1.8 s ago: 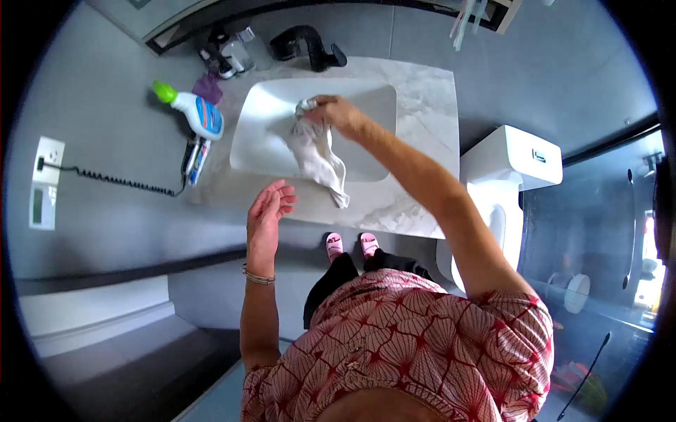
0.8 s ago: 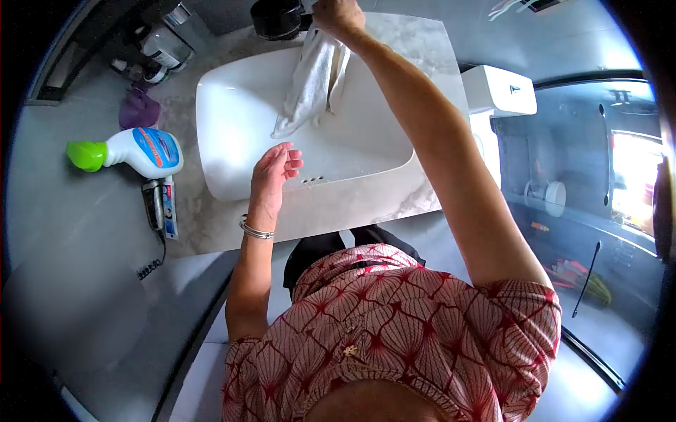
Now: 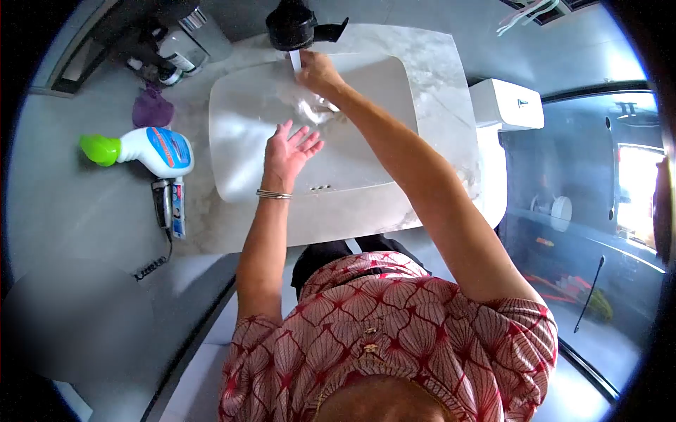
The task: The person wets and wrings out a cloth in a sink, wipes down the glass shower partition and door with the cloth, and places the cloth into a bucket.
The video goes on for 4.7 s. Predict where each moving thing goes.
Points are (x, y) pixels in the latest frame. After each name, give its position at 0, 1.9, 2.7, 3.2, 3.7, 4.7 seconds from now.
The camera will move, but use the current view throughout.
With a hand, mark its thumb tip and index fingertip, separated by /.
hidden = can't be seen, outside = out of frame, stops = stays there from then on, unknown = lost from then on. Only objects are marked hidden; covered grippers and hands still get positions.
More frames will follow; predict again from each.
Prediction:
white cloth: (315, 103) (293, 95) (281, 96) (280, 113) (313, 106) (335, 106)
left hand: (281, 122)/(292, 123) (274, 94)/(289, 87) (264, 102)/(274, 99) (251, 102)/(295, 101) (289, 109)/(307, 108) (302, 106)/(333, 82)
right hand: (288, 68)/(290, 63) (286, 72)/(291, 67) (252, 118)/(252, 109) (278, 120)/(275, 108) (312, 66)/(309, 54) (380, 81)/(339, 77)

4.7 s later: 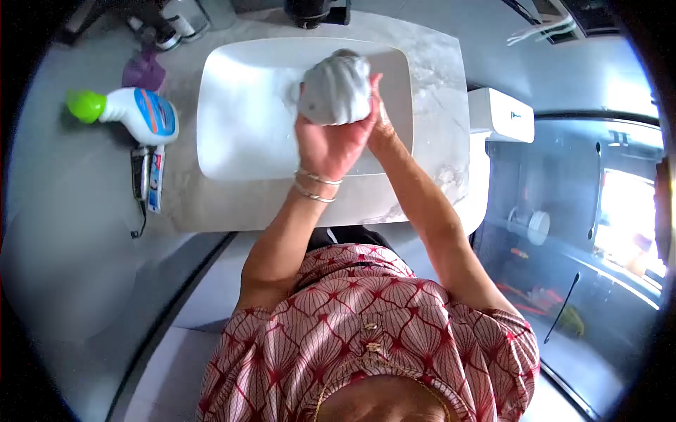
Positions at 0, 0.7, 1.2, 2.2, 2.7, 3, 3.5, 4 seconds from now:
white cloth: (336, 90) (346, 101) (336, 114) (377, 102) (348, 95) (342, 90) (340, 107) (386, 126)
left hand: (306, 83)/(342, 64) (358, 97)/(365, 101) (350, 101)/(345, 103) (379, 92)/(395, 93) (371, 96)/(372, 106) (363, 92)/(358, 93) (356, 123)/(346, 103) (360, 120)/(358, 94)
right hand: (383, 72)/(341, 63) (309, 62)/(296, 62) (296, 89)/(287, 74) (364, 25)/(352, 44) (315, 54)/(296, 51) (308, 52)/(296, 56) (323, 69)/(325, 58) (420, 134)/(414, 110)

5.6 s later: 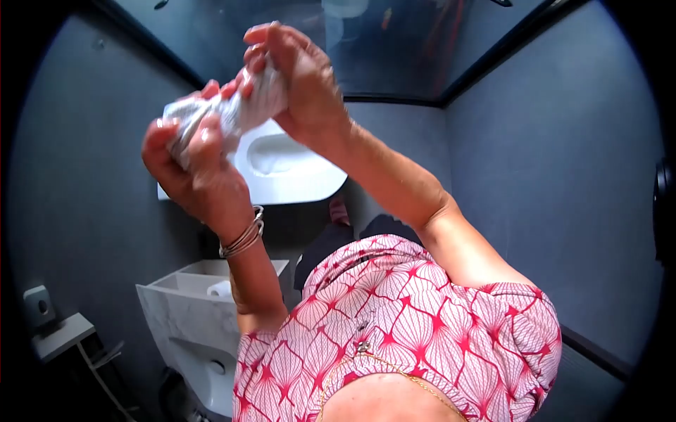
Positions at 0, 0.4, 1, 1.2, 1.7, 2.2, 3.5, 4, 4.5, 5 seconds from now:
white cloth: (227, 108) (248, 155) hidden hidden hidden hidden (419, 217) (406, 232) (405, 220) (402, 221)
sliding glass shower door with black handle: (412, 26) (412, 26) hidden hidden hidden hidden (425, 37) (422, 28) (414, 36) (369, 71)
left hand: (211, 121)/(168, 114) (258, 170)/(265, 169) (285, 177)/(285, 180) (283, 166)/(284, 168) (288, 152)/(289, 153) (299, 158)/(307, 150) (439, 59)/(455, 44) (435, 32)/(439, 28) (412, 35)/(416, 30) (357, 61)/(355, 61)
right hand: (278, 34)/(251, 43) (217, 133)/(202, 134) (268, 175)/(263, 172) (270, 174)/(265, 170) (270, 168)/(266, 163) (234, 142)/(233, 136) (436, 220)/(434, 207) (422, 236)/(421, 226) (417, 223)/(415, 217) (415, 223)/(413, 217)

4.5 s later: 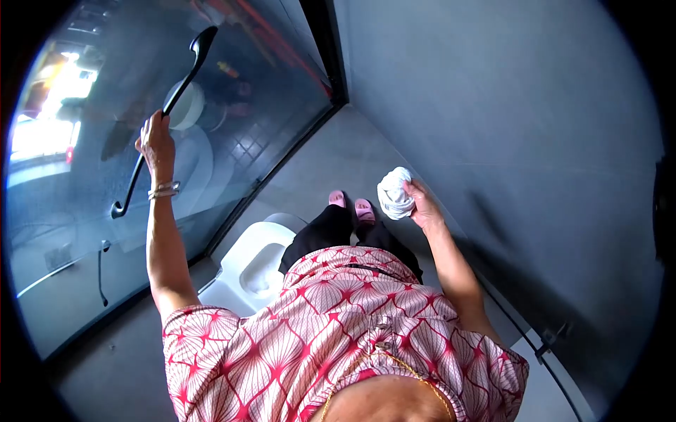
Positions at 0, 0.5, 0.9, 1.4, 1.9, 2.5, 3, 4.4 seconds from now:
white cloth: (395, 193) (394, 195) (398, 197) (389, 181) (318, 171) (254, 223) (155, 213) (130, 244)
sliding glass shower door with black handle: (164, 118) (184, 198) (178, 229) (153, 242) (161, 295) (76, 199) stops
sliding glass shower door with black handle: (101, 274) (101, 274) (101, 274) (101, 274) (101, 274) (101, 274) (144, 192) (143, 208)
left hand: (165, 117)/(160, 111) (175, 214)/(177, 210) (168, 236)/(171, 240) (145, 243)/(143, 233) (139, 268)/(145, 267) (210, 357)/(190, 344) (401, 341)/(392, 337) (78, 339)/(69, 332)
right hand: (405, 182)/(397, 177) (404, 183)/(396, 178) (407, 182)/(399, 181) (414, 170)/(394, 166) (322, 146)/(311, 154) (249, 220)/(254, 221) (108, 223)/(130, 226) (90, 262)/(122, 278)

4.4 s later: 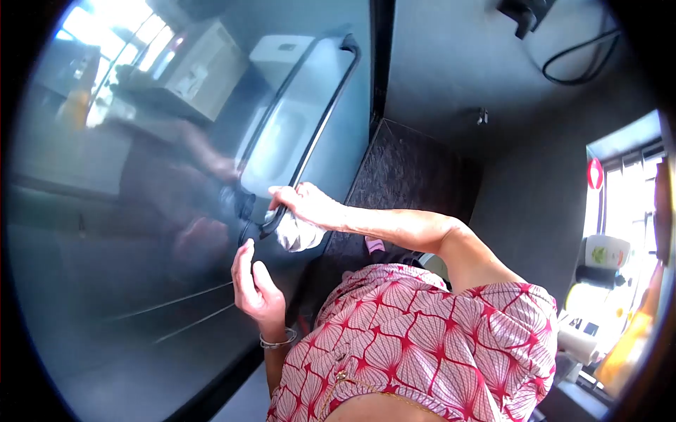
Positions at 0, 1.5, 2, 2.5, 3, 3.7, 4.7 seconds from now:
white cloth: (298, 230) (357, 64) (355, 59) (367, 46) (362, 56) (334, 73) (323, 97)
sliding glass shower door with black handle: (319, 129) (280, 236) (275, 246) (277, 258) (273, 279) (266, 290) (262, 306)
left hand: (254, 260)/(248, 243) (266, 304)/(256, 298) (275, 287)/(260, 285) (271, 297)/(262, 296) (267, 321)/(254, 318) (271, 294)/(264, 302) (261, 309)/(260, 315)
right hand: (276, 191)/(276, 213) (332, 62)/(339, 47) (313, 64)/(329, 35) (331, 43)/(346, 16) (334, 33)/(354, 7) (299, 101)/(306, 50) (299, 95)/(313, 43)

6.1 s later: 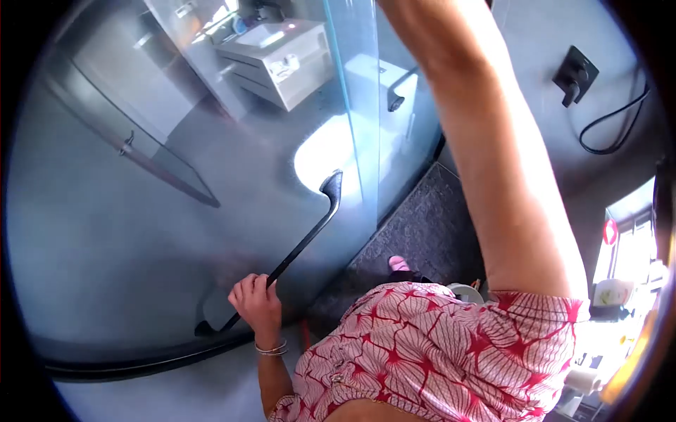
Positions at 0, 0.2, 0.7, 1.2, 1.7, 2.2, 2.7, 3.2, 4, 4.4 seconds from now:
white cloth: hidden (263, 74) (306, 155) (173, 186) (297, 210) (389, 100) (236, 237) (348, 136) (376, 182) outside
left hand: (272, 282)/(266, 277) (271, 278)/(265, 275) (272, 277)/(265, 275) (271, 274)/(265, 273) (270, 275)/(264, 277) (266, 263)/(260, 259) (303, 267)/(288, 266) (288, 277)/(278, 272) (287, 306)/(279, 301) (277, 301)/(269, 296)
right hand: (227, 0)/outside (288, 127)/(268, 105) (317, 164)/(294, 152) (128, 141)/(116, 119) (312, 219)/(294, 227) (383, 106)/(372, 90) (262, 244)/(239, 235) (347, 148)/(333, 131) (360, 185)/(357, 159) outside

